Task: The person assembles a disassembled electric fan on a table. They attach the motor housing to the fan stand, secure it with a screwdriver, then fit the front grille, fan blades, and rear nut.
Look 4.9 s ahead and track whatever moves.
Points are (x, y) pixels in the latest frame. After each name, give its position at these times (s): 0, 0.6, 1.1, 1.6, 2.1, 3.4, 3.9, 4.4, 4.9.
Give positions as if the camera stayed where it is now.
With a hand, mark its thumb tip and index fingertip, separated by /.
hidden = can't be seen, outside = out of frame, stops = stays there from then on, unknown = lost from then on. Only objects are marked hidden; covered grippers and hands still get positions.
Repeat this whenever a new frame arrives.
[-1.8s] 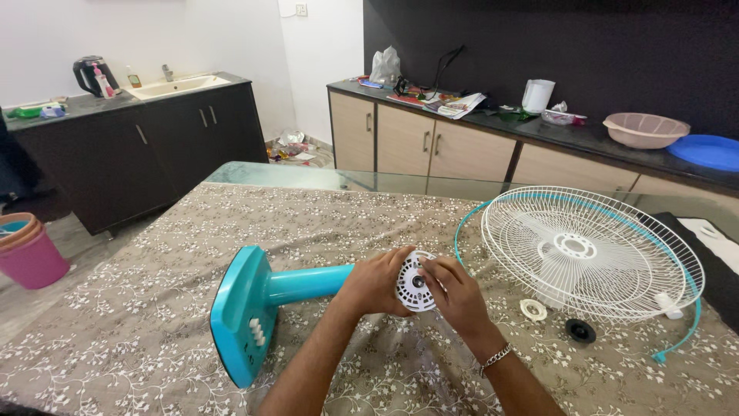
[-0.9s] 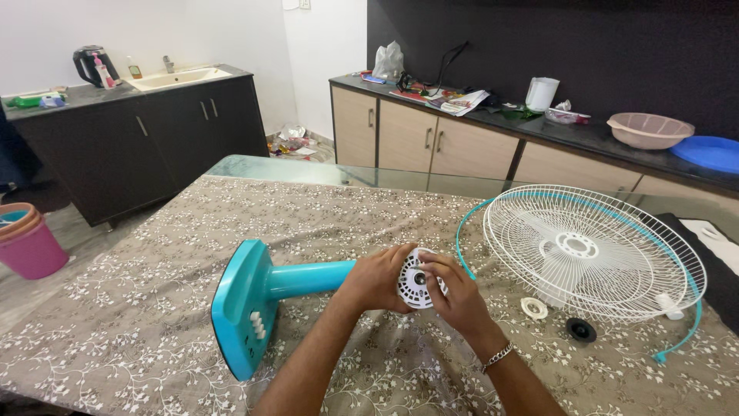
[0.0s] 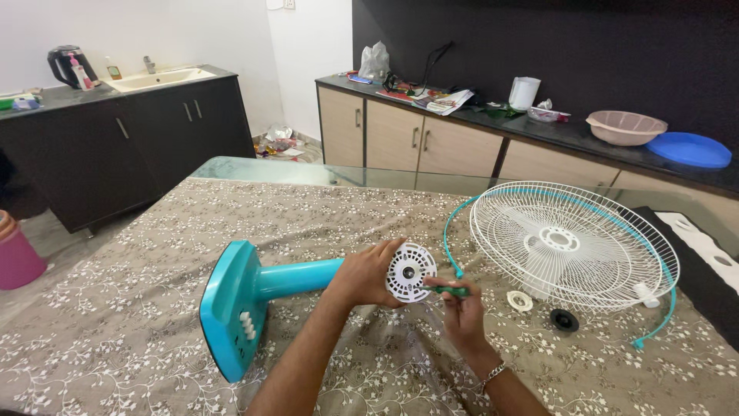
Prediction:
green-handled screwdriver: (445, 290) (437, 292) (432, 293) (433, 292) hidden (452, 277) (488, 269) (452, 273) (447, 280)
right hand: (446, 293)/(449, 283) (431, 297)/(437, 284) (425, 299)/(432, 288) (426, 297)/(434, 285) (416, 303)/(414, 289) (450, 276)/(452, 265) (491, 267)/(491, 262) (449, 279)/(448, 267) (439, 281)/(444, 270)

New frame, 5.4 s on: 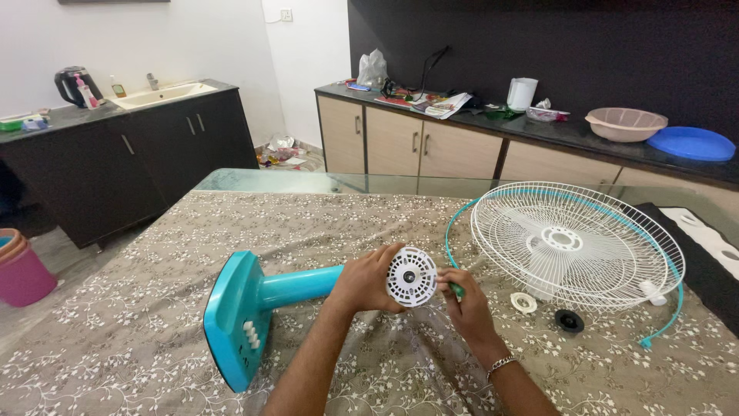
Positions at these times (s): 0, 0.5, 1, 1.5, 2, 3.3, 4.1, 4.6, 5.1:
green-handled screwdriver: (453, 287) (454, 286) (453, 285) (464, 293) (458, 297) (450, 308) (438, 314) (455, 298) (425, 318)
right hand: (439, 284)/(440, 277) (444, 285)/(443, 277) (442, 286)/(443, 277) (454, 292)/(460, 286) (449, 293)/(448, 287) (439, 308)/(442, 303) (423, 312)/(425, 308) (451, 294)/(443, 294) (412, 321)/(410, 309)

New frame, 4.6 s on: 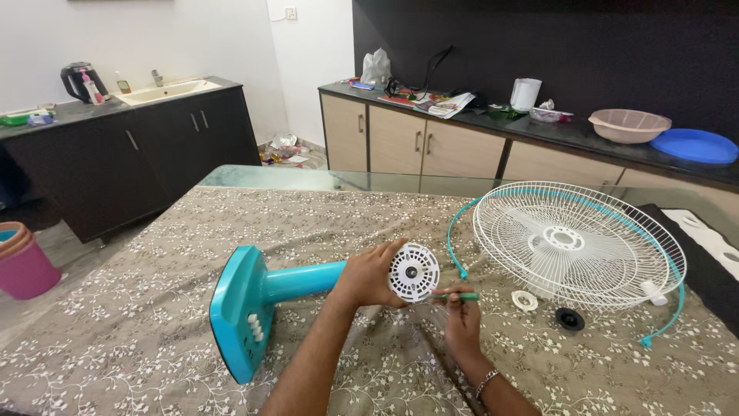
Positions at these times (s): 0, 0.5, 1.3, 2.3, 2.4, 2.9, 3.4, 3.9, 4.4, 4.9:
green-handled screwdriver: (456, 297) (425, 316) (448, 304) (459, 302) (460, 296) (454, 293) (462, 276) (451, 260) (451, 270) (446, 275)
right hand: (452, 292)/(445, 293) (413, 318)/(411, 307) (437, 298)/(435, 294) (447, 296)/(449, 290) (448, 292)/(449, 285) (440, 291)/(443, 284) (453, 278)/(454, 269) (438, 261)/(443, 255) (437, 273)/(444, 265) (435, 279)/(442, 269)

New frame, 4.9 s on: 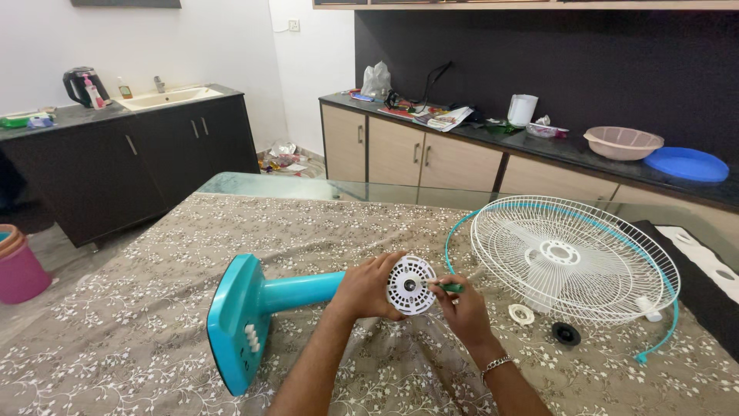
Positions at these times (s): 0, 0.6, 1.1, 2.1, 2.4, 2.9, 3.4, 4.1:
green-handled screwdriver: (446, 287) (447, 282) (448, 281) hidden hidden (429, 287) (424, 288) (442, 273)
right hand: (434, 290)/(442, 281) (439, 286)/(445, 266) (439, 285)/(441, 276) (421, 293)/(421, 273) (425, 294)/(422, 280) (426, 293)/(431, 271) (422, 295)/(417, 279) (448, 277)/(445, 262)

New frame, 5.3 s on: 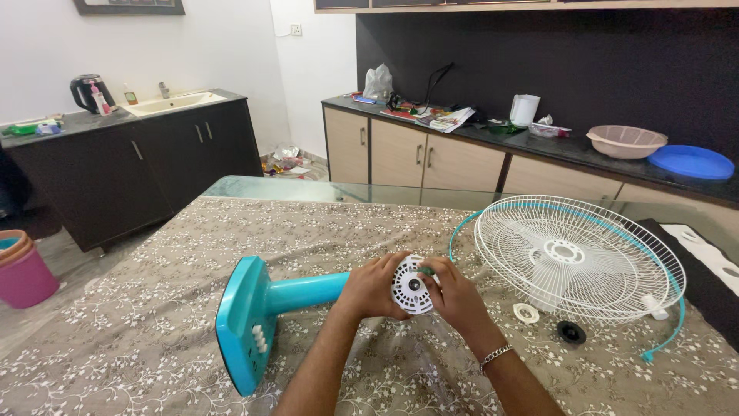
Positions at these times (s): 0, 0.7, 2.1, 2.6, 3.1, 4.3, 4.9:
green-handled screwdriver: (425, 272) (425, 267) (440, 299) (430, 298) (436, 296) (445, 277) (470, 270)
right hand: (422, 279)/(426, 264) (420, 272)/(423, 251) (429, 306)/(437, 294) (429, 307)/(426, 289) (431, 306)/(432, 283) (441, 278)/(441, 269) (475, 264)/(475, 253)

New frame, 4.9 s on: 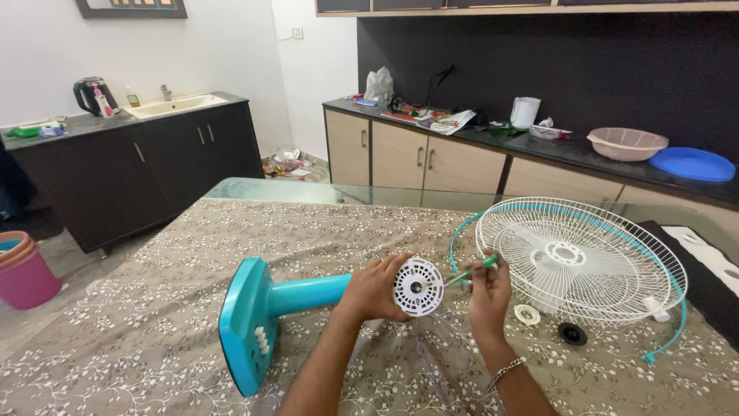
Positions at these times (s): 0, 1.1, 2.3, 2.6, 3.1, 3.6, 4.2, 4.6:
green-handled screwdriver: (471, 270) (489, 310) (496, 337) stops
left hand: (410, 319)/(407, 252) (410, 319)/(405, 252) (423, 340)/(390, 282) (421, 326)/(383, 279) (433, 328)/(387, 272) (430, 327)/(381, 272) (424, 330)/(386, 278) (418, 328)/(384, 277)
right hand: (476, 264)/(476, 253) (486, 314)/(482, 298) (437, 330)/(449, 283) (438, 322)/(451, 291) (439, 319)/(452, 292) (442, 322)/(453, 292) (439, 325)/(449, 296) (447, 322)/(452, 296)

